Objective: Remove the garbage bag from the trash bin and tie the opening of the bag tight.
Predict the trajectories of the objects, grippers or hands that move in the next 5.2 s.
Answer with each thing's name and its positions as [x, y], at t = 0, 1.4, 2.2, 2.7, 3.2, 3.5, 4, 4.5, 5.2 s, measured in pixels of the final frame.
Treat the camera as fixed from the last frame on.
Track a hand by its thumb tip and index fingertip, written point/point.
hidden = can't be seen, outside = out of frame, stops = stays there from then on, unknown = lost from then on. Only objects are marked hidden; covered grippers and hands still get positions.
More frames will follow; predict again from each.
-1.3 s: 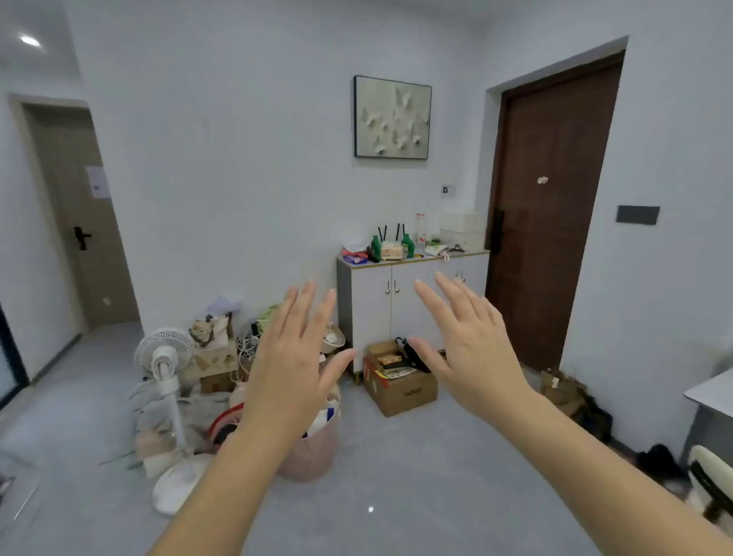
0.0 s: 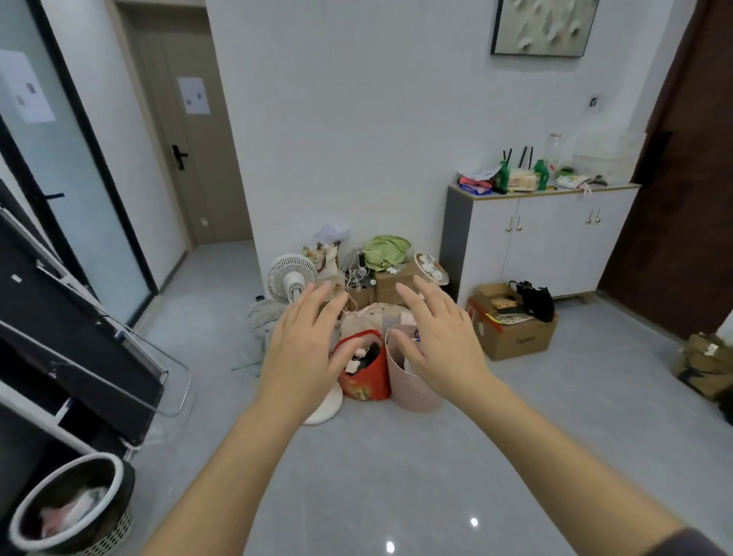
white plastic bin rim ring: [66, 501] [66, 501] [66, 501] [64, 497] [74, 511] [72, 511] [69, 495] [148, 458] [187, 484]
left hand: [366, 333]/[343, 299] [72, 331]/[74, 318] [8, 411]/[11, 408] [30, 486]/[24, 484] [19, 517]/[13, 521] [15, 517]/[7, 524] [15, 494]/[12, 499] [41, 509]/[27, 500] [40, 513]/[25, 505]
right hand: [392, 325]/[400, 284] [120, 326]/[130, 305] [68, 399]/[82, 386] [90, 469]/[106, 454] [114, 471]/[121, 468] [114, 468]/[120, 467] [116, 458]/[121, 459] [177, 452]/[179, 458] [195, 504]/[198, 508]

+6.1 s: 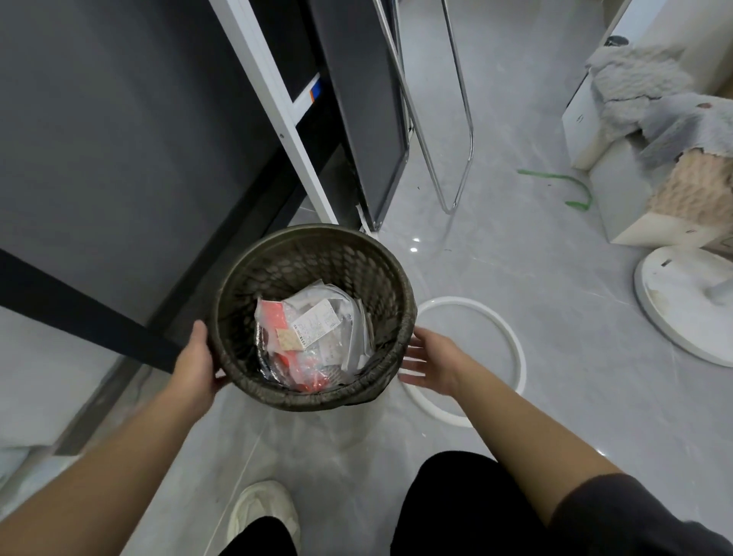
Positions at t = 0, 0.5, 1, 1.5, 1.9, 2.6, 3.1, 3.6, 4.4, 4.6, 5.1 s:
black garbage bag: [313, 321] [315, 323] [316, 323] [316, 322] [308, 327] [308, 324] [306, 316] [304, 316] [299, 302] [294, 305] [275, 272]
left hand: [203, 318]/[234, 327] [246, 371]/[258, 362] [266, 392]/[280, 386] [253, 400]/[264, 392] [214, 380]/[213, 388] [198, 298]/[196, 305] [166, 263]/[177, 280] [197, 248]/[207, 261] [144, 207]/[164, 215] [195, 233]/[184, 252] [231, 102]/[247, 116]
right hand: [405, 330]/[397, 344] [399, 364]/[389, 369] [399, 373]/[392, 369] [399, 376]/[396, 375] [404, 352]/[399, 360] [410, 290]/[411, 297] [423, 272]/[416, 282] [395, 247]/[399, 255] [431, 226]/[413, 216] [401, 220]/[379, 217] [308, 150]/[275, 94]

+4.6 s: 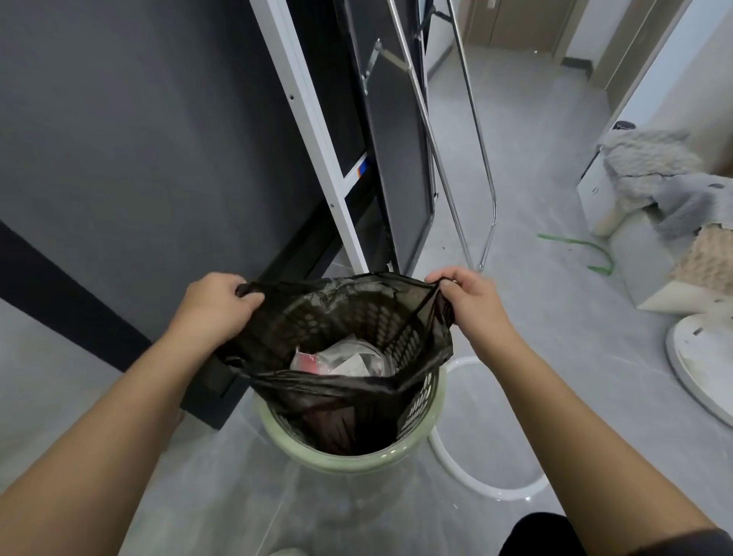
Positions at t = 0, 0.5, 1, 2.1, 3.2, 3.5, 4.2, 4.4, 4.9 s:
black garbage bag: [344, 361] [347, 334] [350, 334] [360, 330] [377, 336] [382, 326] [371, 323] [374, 317] [435, 298]
left hand: [261, 290]/[249, 307] [327, 197]/[340, 208] [302, 284]/[289, 284] [331, 167]/[340, 154] [365, 335]/[405, 255] [398, 258]/[403, 247] [382, 231]/[380, 225] [395, 203]/[406, 194] [496, 139]/[509, 136]
right hand: [445, 286]/[426, 283] [379, 231]/[356, 187] [416, 211]/[394, 210] [400, 244]/[397, 236] [436, 210]/[405, 224] [413, 192]/[391, 193] [461, 214]/[468, 223] [444, 166]/[444, 169] [549, 115]/[526, 90]

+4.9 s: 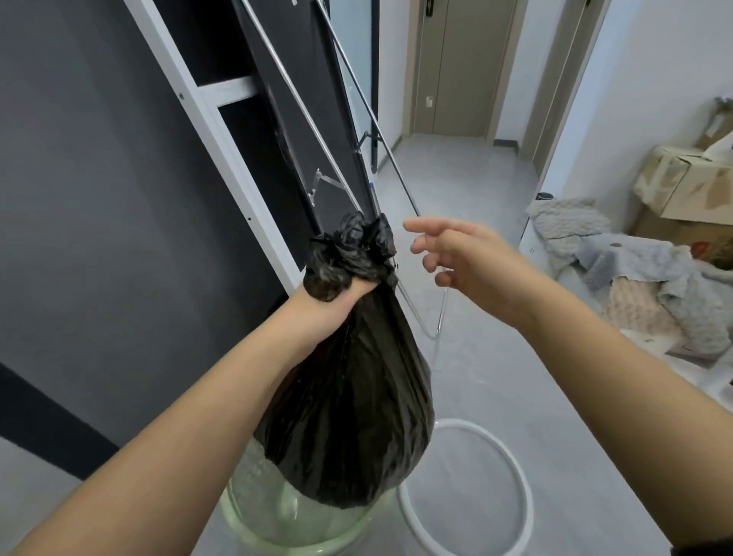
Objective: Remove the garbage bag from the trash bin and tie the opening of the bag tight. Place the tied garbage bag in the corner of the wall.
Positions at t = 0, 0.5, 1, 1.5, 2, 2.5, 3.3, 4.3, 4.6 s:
white plastic bin rim ring: [465, 493] [465, 493] [465, 493] [466, 488] [459, 487] [477, 473] [379, 387] [310, 457] [307, 447]
black garbage bag: [349, 390] [421, 377] [523, 394] [549, 492] [538, 505] [555, 490] [530, 430] [431, 482] [425, 481]
left hand: [382, 268]/[388, 267] [499, 266]/[494, 260] [556, 294]/[555, 307] [430, 493]/[421, 497] [424, 512]/[406, 519] [435, 484]/[419, 477] [317, 379]/[310, 388] [222, 477]/[225, 484] [226, 458]/[223, 452]
right hand: [417, 249]/[402, 231] [424, 324]/[425, 292] [522, 326]/[506, 324] [574, 453]/[569, 451] [556, 471]/[547, 470] [584, 461]/[575, 464] [561, 379]/[554, 381] [389, 425]/[401, 433] [386, 427]/[400, 428]

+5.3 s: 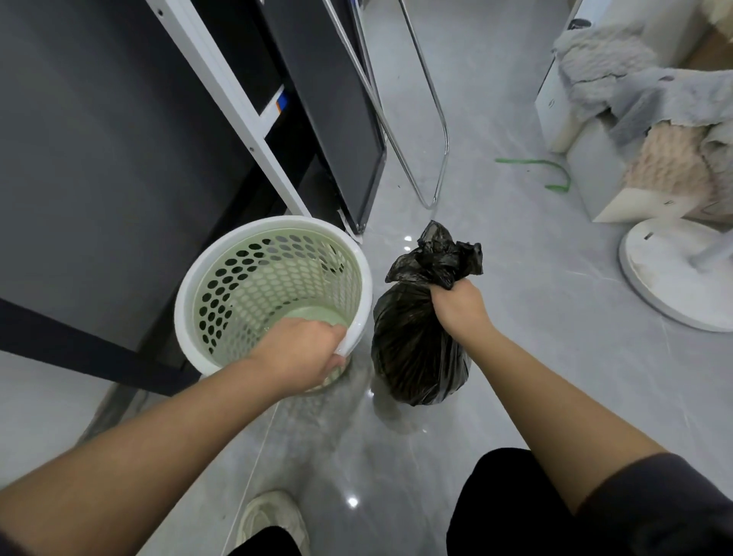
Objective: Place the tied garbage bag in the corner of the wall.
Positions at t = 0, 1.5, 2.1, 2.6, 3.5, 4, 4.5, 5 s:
black garbage bag: [420, 327] [496, 382] [479, 385] [460, 361] [449, 363] [437, 352] [449, 364] [448, 321]
left hand: [349, 349]/[334, 339] [438, 340]/[457, 258] [435, 307]/[442, 322] [432, 263]/[455, 266] [427, 287]/[431, 291] [446, 260]/[465, 280] [430, 296]/[410, 306] [442, 294]/[442, 313]
right hand: [431, 281]/[428, 295] [493, 326]/[489, 326] [454, 318]/[465, 324] [452, 308]/[462, 323] [443, 307]/[442, 316] [431, 322]/[430, 306] [449, 319]/[454, 323] [484, 287]/[484, 294]

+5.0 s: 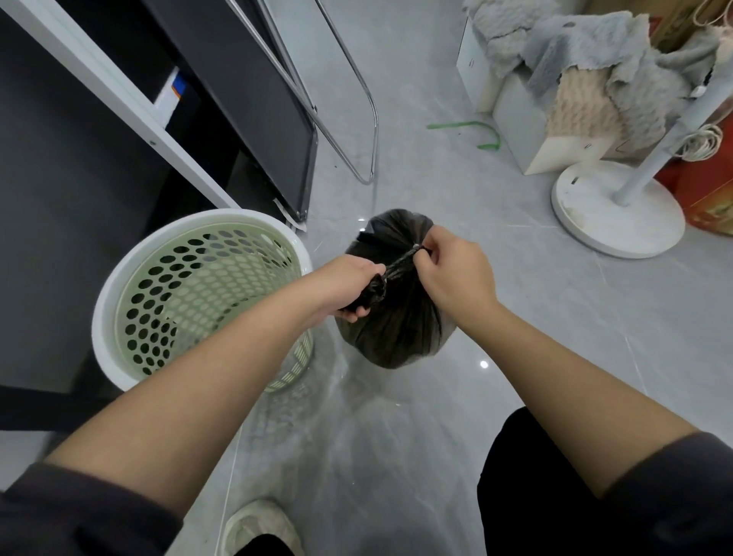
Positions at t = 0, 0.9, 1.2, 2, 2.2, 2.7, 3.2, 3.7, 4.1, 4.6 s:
black garbage bag: [395, 292] [381, 337] [428, 312] [415, 320] [408, 337] [396, 314] [393, 334] [406, 325] [382, 310] [407, 327]
left hand: [384, 266]/[386, 285] [367, 264]/[370, 281] [368, 280]/[374, 298] [366, 332]/[364, 351] [357, 318]/[351, 323] [369, 287]/[369, 284] [368, 250]/[380, 267] [368, 296]/[351, 311] [385, 323]/[365, 337] [346, 271]/[358, 267]
right hand: [425, 252]/[426, 259] [398, 291]/[424, 295] [415, 271]/[424, 289] [399, 276]/[395, 283] [399, 286]/[396, 295] [393, 295]/[395, 309] [391, 302]/[392, 314] [404, 284]/[400, 296] [395, 290]/[388, 289] [405, 306]/[391, 319]

